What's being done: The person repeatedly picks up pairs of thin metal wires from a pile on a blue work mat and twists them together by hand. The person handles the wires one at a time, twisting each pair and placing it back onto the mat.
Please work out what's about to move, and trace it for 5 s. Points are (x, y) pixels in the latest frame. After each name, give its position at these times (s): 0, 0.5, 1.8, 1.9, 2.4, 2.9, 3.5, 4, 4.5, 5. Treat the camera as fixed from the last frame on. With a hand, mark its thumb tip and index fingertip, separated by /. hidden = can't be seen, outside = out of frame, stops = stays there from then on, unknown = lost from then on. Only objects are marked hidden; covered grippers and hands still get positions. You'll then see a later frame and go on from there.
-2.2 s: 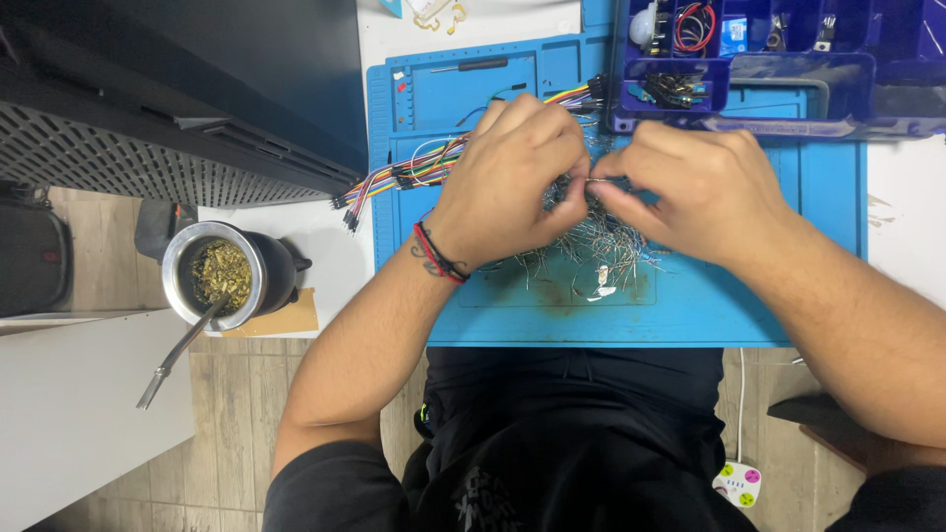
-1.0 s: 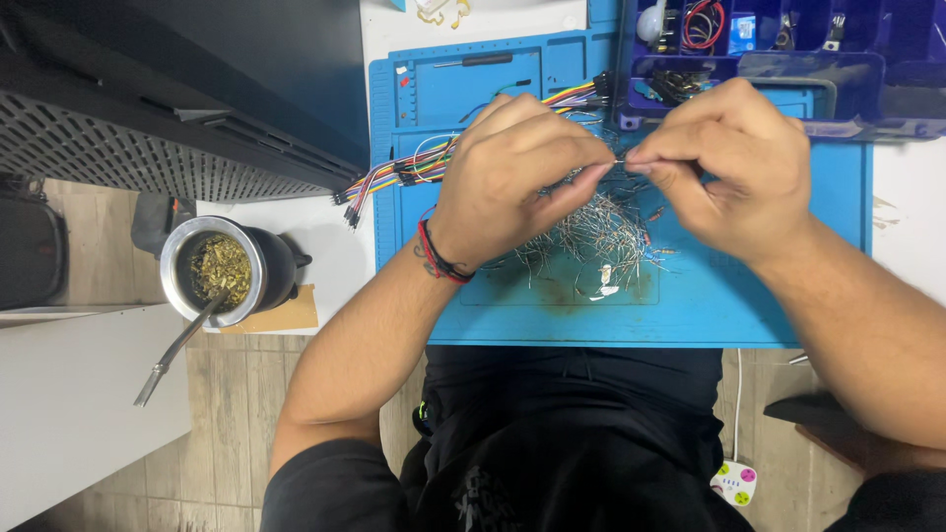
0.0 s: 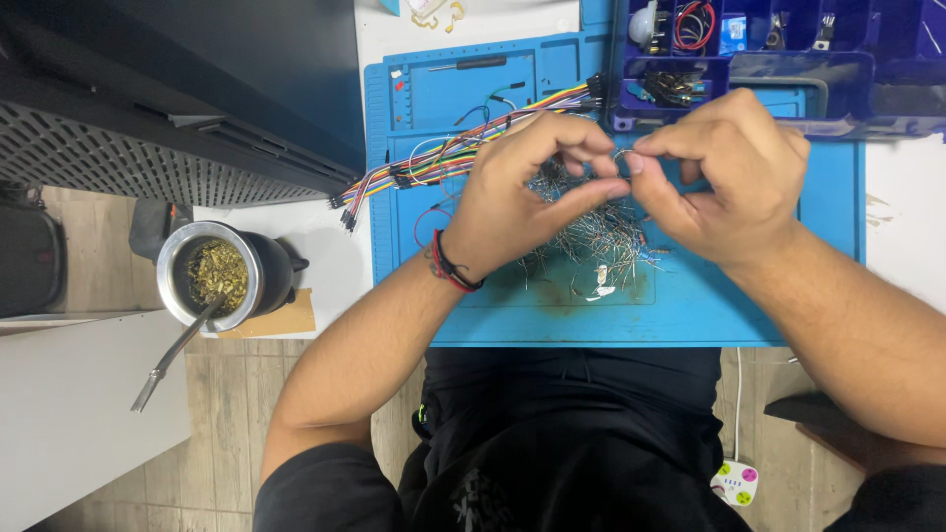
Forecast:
small resistor with thin wire leads: (624, 152) (631, 149) (622, 159) (621, 161) (621, 155) (614, 134) hidden hidden hidden hidden
left hand: (627, 199)/(608, 163) (615, 177)/(618, 160) (616, 182)/(614, 154) (612, 181)/(617, 163) (606, 177)/(618, 169) (595, 152)/(602, 142) (575, 130)/(584, 116) (574, 188)/(584, 161) (571, 182)/(566, 197) (586, 162)/(587, 161)
right hand: (637, 149)/(649, 157) (640, 156)/(654, 161) (629, 160)/(639, 161) (626, 161)/(637, 161) (623, 158)/(635, 152) (624, 134)/(632, 132) outside outside/(861, 69) (700, 82)/(702, 87) (634, 150)/(645, 140)

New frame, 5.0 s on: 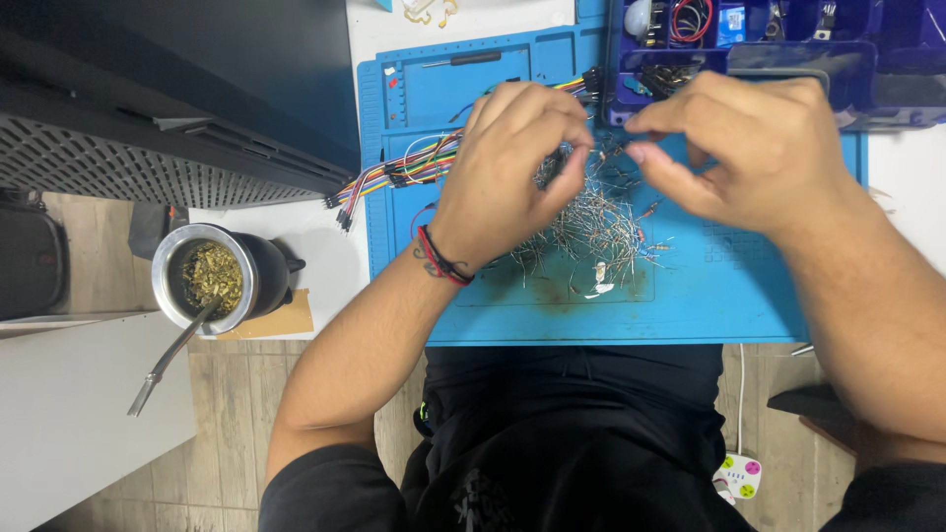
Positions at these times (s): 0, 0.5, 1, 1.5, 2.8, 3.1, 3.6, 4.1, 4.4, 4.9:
left hand: (581, 160)/(582, 159) (608, 170)/(605, 155) (600, 163)/(591, 165) (609, 179)/(588, 169) (603, 174)/(609, 166) (608, 174)/(593, 169) (607, 178)/(613, 165) (603, 172)/(604, 162) (612, 182)/(611, 162) (608, 180)/(611, 163)
right hand: (630, 147)/(640, 137) (616, 148)/(632, 150) (626, 144)/(627, 149) (624, 151)/(632, 149) (622, 152)/(632, 157) (622, 156)/(630, 158) (621, 156)/(626, 156) (612, 158)/(640, 140) (628, 147)/(639, 150) (625, 150)/(632, 151)

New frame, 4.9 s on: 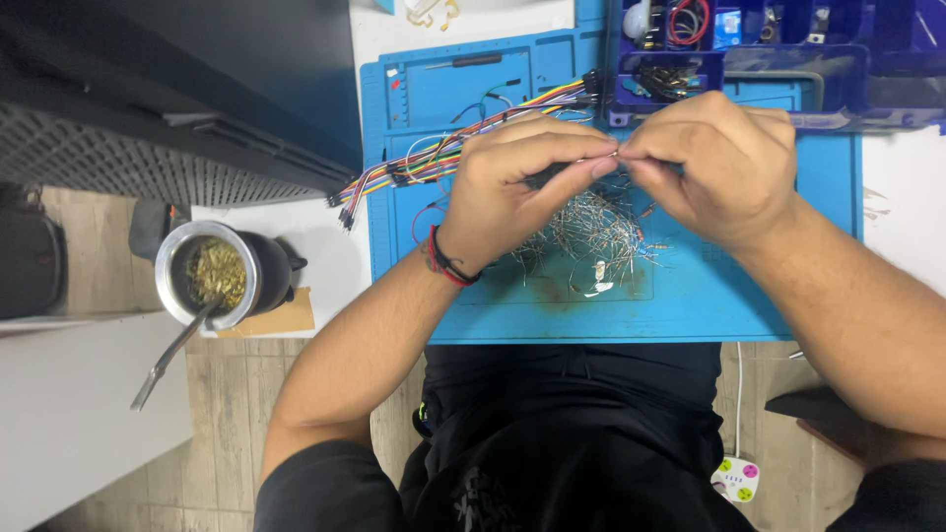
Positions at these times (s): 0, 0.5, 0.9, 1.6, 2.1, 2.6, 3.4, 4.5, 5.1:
left hand: (611, 177)/(614, 161) (600, 167)/(598, 170) (610, 175)/(604, 165) (607, 177)/(611, 174) (580, 139)/(584, 98) (599, 229)/(540, 231) outside (550, 173)/(554, 164) (588, 192)/(575, 171)
right hand: (627, 149)/(635, 150) (617, 167)/(622, 158) (626, 153)/(633, 152) (624, 168)/(642, 170) outside/(889, 36) outside (729, 60)/(705, 54) (572, 241)/(587, 181) (591, 174)/(594, 169)

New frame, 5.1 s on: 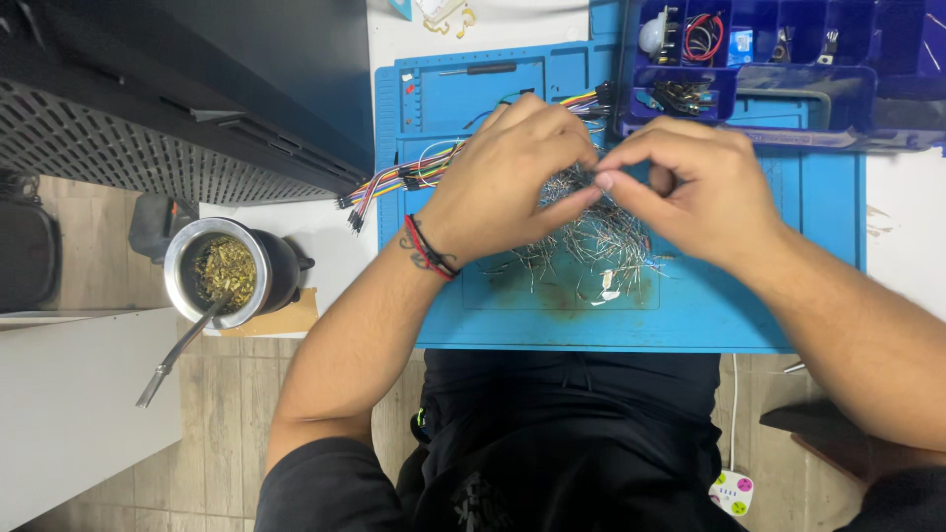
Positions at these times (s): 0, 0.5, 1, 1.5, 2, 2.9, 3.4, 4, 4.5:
small resistor with thin wire leads: (594, 173) (618, 154) (625, 153) (631, 180) (627, 176) (627, 171) (626, 173) (634, 163) (632, 164)
left hand: (600, 203)/(588, 182) (611, 168)/(611, 163) (609, 166)/(617, 163) (624, 189)/(629, 189) (624, 187)/(624, 186) (620, 179)/(618, 178) (617, 177)/(612, 178) (619, 176)/(619, 169) (620, 185)/(620, 178)
right hand: (603, 186)/(606, 181) (621, 172)/(626, 160) (622, 182)/(628, 153) (627, 201)/(645, 186) (622, 196)/(638, 180) (622, 181)/(638, 174) (626, 181)/(634, 177) (638, 164)/(647, 164) (638, 166)/(641, 164)

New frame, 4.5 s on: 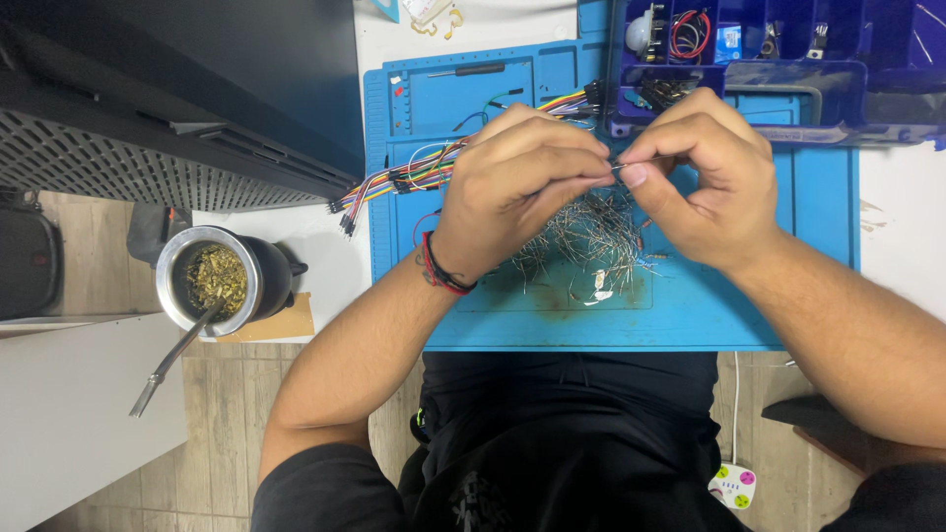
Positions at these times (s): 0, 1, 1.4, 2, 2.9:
left hand: (607, 187)/(607, 180) (605, 188)/(597, 186) (601, 184)/(615, 177) (605, 169)/(592, 117) (549, 187)/(569, 153)
right hand: (627, 166)/(630, 164) (629, 174)/(632, 173) (627, 174)/(631, 160) (692, 82)/(707, 82) outside/(915, 17)

